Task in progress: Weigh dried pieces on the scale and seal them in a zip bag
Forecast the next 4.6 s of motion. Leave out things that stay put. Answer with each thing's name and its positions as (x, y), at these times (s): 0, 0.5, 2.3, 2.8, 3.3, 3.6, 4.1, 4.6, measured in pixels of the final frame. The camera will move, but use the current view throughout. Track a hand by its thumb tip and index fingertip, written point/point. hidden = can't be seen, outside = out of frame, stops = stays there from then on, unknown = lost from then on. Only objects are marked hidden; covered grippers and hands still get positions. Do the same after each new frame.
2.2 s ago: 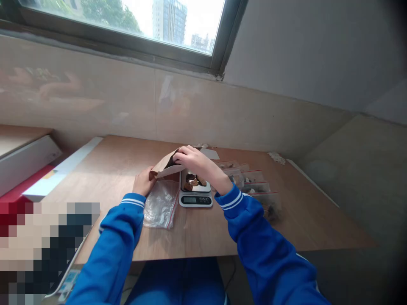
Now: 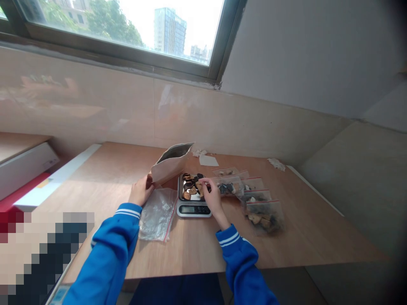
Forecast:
tan dried slice: (199, 185) (219, 194) (218, 202) stops
dark-edged brown dried strip: hidden hidden hidden hidden hidden (200, 190) (203, 207) hidden
right hand: (204, 182)/(200, 182) (221, 193)/(219, 192) (223, 197)/(219, 195) (223, 197)/(218, 195) (223, 198)/(218, 196) (223, 198)/(218, 196) (227, 206)/(226, 196) (214, 183)/(207, 181)

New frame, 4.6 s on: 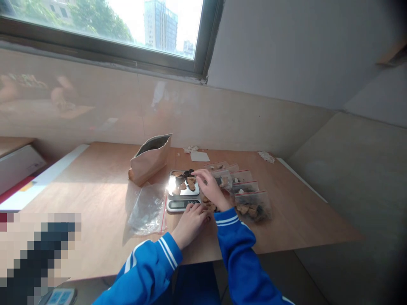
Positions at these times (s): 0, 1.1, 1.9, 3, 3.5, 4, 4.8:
clear zip bag with red seal: (148, 210) (148, 210) (148, 210) (151, 205) (162, 186) (158, 181) (154, 180)
black dried slice: (191, 173) (218, 201) stops
left hand: (207, 218)/(212, 217) (151, 190)/(157, 190) (146, 193)/(152, 193) (161, 213)/(158, 222) (151, 189)/(150, 200) (155, 191)/(156, 200) (156, 191)/(157, 201)
right hand: (201, 178)/(195, 176) (218, 205)/(218, 206) (199, 195)/(192, 194) (174, 225)/(171, 218) (186, 202)/(182, 206) (181, 189)/(183, 177) (180, 174)/(180, 172)

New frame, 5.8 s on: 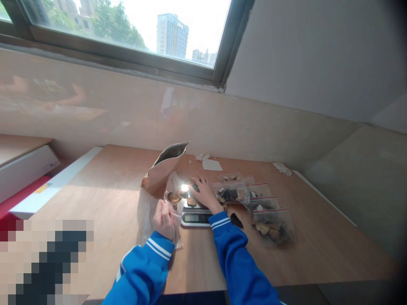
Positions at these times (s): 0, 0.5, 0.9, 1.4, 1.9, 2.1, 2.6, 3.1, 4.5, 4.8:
clear zip bag with red seal: (174, 195) (173, 198) (171, 200) (174, 198) (175, 198) (174, 197) (173, 200) (174, 198) (195, 224) (195, 224)
bunch of brown and black dried pieces: (175, 197) (173, 201) (172, 205) (180, 210) (180, 209) (179, 208) (176, 207) (177, 207) (196, 231) (196, 231)
right hand: (190, 187)/(190, 178) (191, 187)/(193, 185) (191, 175)/(190, 185) (180, 199)/(192, 208) (178, 171)/(175, 180) (174, 184)/(173, 188) (189, 199)/(187, 197) (182, 186)/(180, 179) (217, 216)/(212, 214) (223, 218)/(216, 213)

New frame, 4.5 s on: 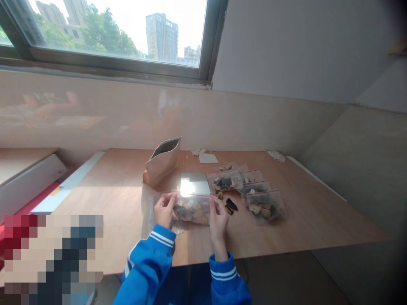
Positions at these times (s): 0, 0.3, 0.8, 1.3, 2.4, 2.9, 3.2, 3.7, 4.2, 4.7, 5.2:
left hand: (176, 194)/(175, 195) (174, 195)/(175, 195) (176, 196)/(178, 198) (180, 198)/(178, 198) (184, 200)/(182, 199) (182, 200)/(181, 199) (187, 204)/(186, 204) (188, 204)/(186, 206) (190, 206)/(189, 207) (193, 208)/(191, 209) (196, 207)/(192, 211)
right hand: (211, 200)/(208, 199) (217, 201)/(212, 199) (219, 201)/(213, 201) (211, 201)/(210, 201) (209, 202)/(207, 201) (209, 202)/(208, 201) (204, 204)/(204, 202) (204, 204)/(204, 203) (202, 205)/(200, 206) (197, 208)/(196, 211) (202, 206)/(200, 210)

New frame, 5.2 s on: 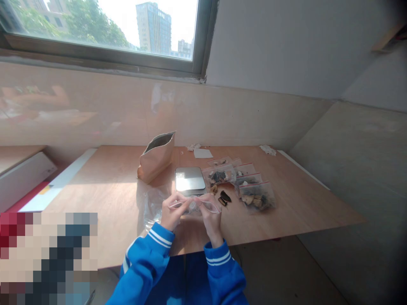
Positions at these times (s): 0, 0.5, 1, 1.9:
clear zip bag with red seal: (193, 207) (199, 204) (226, 174) (225, 177)
bunch of brown and black dried pieces: (193, 209) (197, 209) (225, 179) (225, 183)
left hand: (192, 200)/(188, 204) (186, 186)/(193, 197) (141, 170)/(136, 166) (153, 177)/(147, 168)
right hand: (197, 198)/(196, 203) (222, 187)/(210, 198) (245, 155)/(240, 166) (214, 195)/(212, 197)

